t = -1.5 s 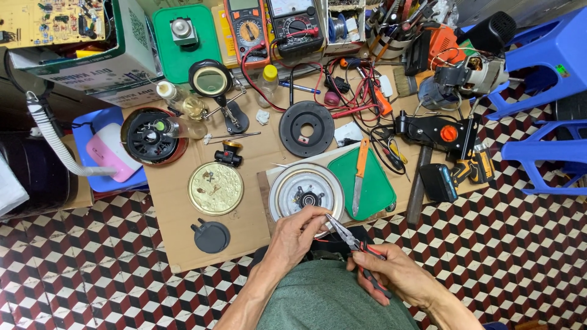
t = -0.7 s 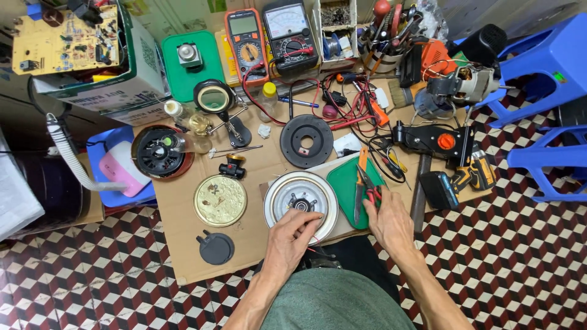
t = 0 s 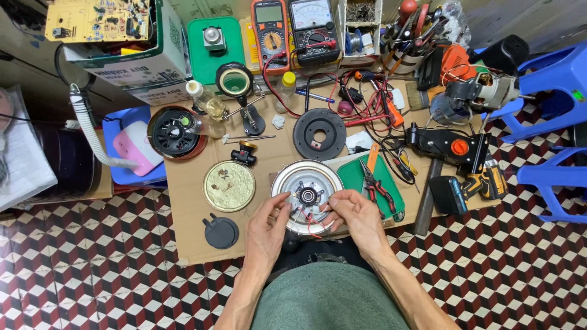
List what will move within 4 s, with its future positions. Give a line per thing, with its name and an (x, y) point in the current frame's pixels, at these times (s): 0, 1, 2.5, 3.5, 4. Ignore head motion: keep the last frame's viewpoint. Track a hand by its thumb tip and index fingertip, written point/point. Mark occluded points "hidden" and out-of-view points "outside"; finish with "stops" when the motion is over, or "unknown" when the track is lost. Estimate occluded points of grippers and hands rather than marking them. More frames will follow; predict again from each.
left hand: (289, 209)/(289, 195) (313, 216)/(314, 188) (315, 217)/(316, 189) (319, 218)/(310, 188) (318, 217)/(311, 187)
right hand: (334, 201)/(329, 201) (328, 210)/(328, 202) stops

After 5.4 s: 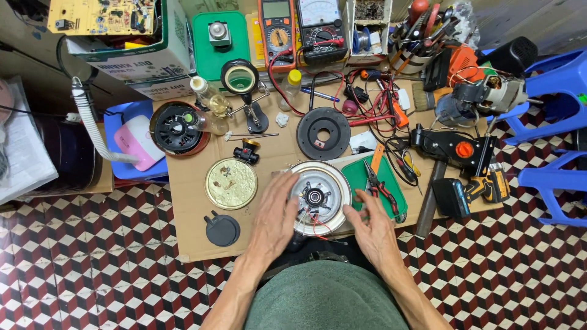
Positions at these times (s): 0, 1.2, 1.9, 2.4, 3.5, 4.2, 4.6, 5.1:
red and black needle-nose pliers: (375, 184) (375, 184) (392, 187) (382, 252) (352, 247) (351, 247) stops
left hand: (295, 199)/(294, 174) (334, 208)/(329, 198) (339, 213)/(341, 202) (343, 216)/(341, 212) (333, 209)/(331, 207) stops
right hand: (350, 206)/(358, 192) (390, 157)/(383, 147) (389, 194)/(391, 192) (378, 257)/(366, 262) (352, 253)/(339, 265) stops

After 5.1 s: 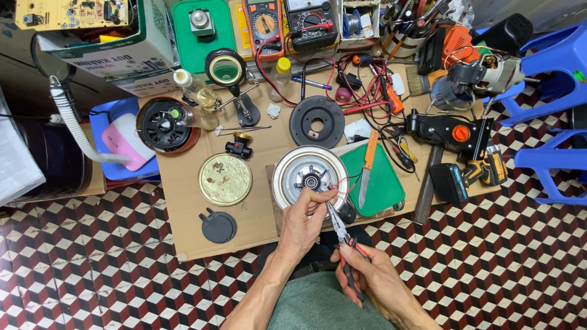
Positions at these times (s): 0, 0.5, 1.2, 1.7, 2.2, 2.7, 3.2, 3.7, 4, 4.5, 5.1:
red and black needle-nose pliers: (346, 240) (346, 241) (350, 239) (349, 241) (348, 240) (348, 239) (347, 239) (348, 239) (348, 238) (388, 187) (362, 175)
left hand: (326, 202)/(326, 201) (328, 200)/(327, 201) (328, 202)/(329, 198) (325, 202)/(326, 199) (326, 202)/(325, 201) (326, 202)/(324, 201) (324, 202)/(325, 200) (324, 202)/(325, 200) (324, 202)/(326, 199) (324, 196)/(326, 193) (310, 192)/(317, 195)
right hand: (346, 245)/(336, 261) (347, 244)/(335, 260) (351, 242)/(339, 258) (350, 244)/(337, 260) (348, 242)/(337, 260) (349, 242)/(337, 259) (346, 242)/(339, 261) (345, 243)/(343, 264) (345, 243)/(344, 264) (382, 194)/(379, 208) (322, 198)/(327, 184)

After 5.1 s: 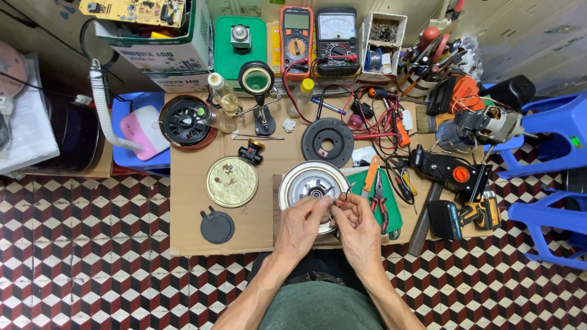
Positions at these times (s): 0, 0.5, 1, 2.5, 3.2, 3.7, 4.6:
steel electric kettle with black handle and exposed wiring: (316, 194) (319, 193) (307, 202) (306, 218) (305, 223) (313, 222) (314, 220)
left hand: (325, 202)/(330, 206) (297, 174)/(301, 164) (276, 192)/(276, 181) (285, 241)/(271, 219) (278, 203)/(283, 190) (281, 206)/(285, 194) (284, 206)/(285, 195)
right hand: (335, 209)/(340, 197) (356, 213)/(364, 194) (323, 223)/(321, 213) (347, 202)/(343, 198) (326, 215)/(326, 200) (327, 206)/(326, 198) (331, 204)/(330, 196)

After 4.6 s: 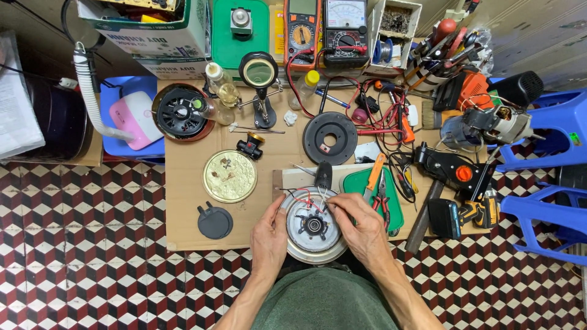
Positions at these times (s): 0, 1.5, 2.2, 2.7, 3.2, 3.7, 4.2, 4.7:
steel electric kettle with black handle and exposed wiring: (314, 225) (329, 230) (329, 226) (332, 228) (328, 230) (325, 233) (338, 228) (346, 220)
left hand: (282, 209)/(283, 196) (297, 223)/(294, 206) (296, 224)/(291, 204) (338, 198)/(346, 186) (332, 207)/(333, 199) (323, 208)/(321, 201) (323, 203)/(322, 199) (319, 212)/(315, 205)
right hand: (333, 210)/(332, 201) (350, 212)/(347, 217) (347, 210)/(346, 209) (349, 213)/(348, 208) (347, 210)/(346, 205) (374, 225)/(373, 215) (373, 217)/(370, 202) (362, 192)/(359, 185)

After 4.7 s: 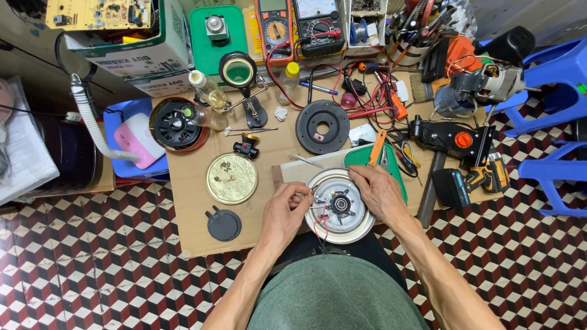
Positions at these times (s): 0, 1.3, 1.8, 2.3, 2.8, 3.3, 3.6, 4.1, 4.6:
steel electric kettle with black handle and exposed wiring: (340, 204) (337, 202) (337, 200) (335, 202) (330, 203) (331, 201) stops
left hand: (311, 200)/(307, 194) (315, 198)/(314, 192) (317, 194)/(319, 186) (320, 197)/(318, 193) (318, 198)/(315, 197) (290, 204)/(290, 204) (293, 191)/(291, 190) (293, 198)/(293, 188) (287, 220)/(283, 196)
right hand: (352, 175)/(351, 169) (342, 204)/(341, 188) (332, 212)/(339, 190) (330, 215)/(334, 192) (328, 216)/(330, 193) (327, 214)/(329, 191) (326, 214)/(329, 191) (327, 209)/(331, 186) (304, 207)/(298, 196)

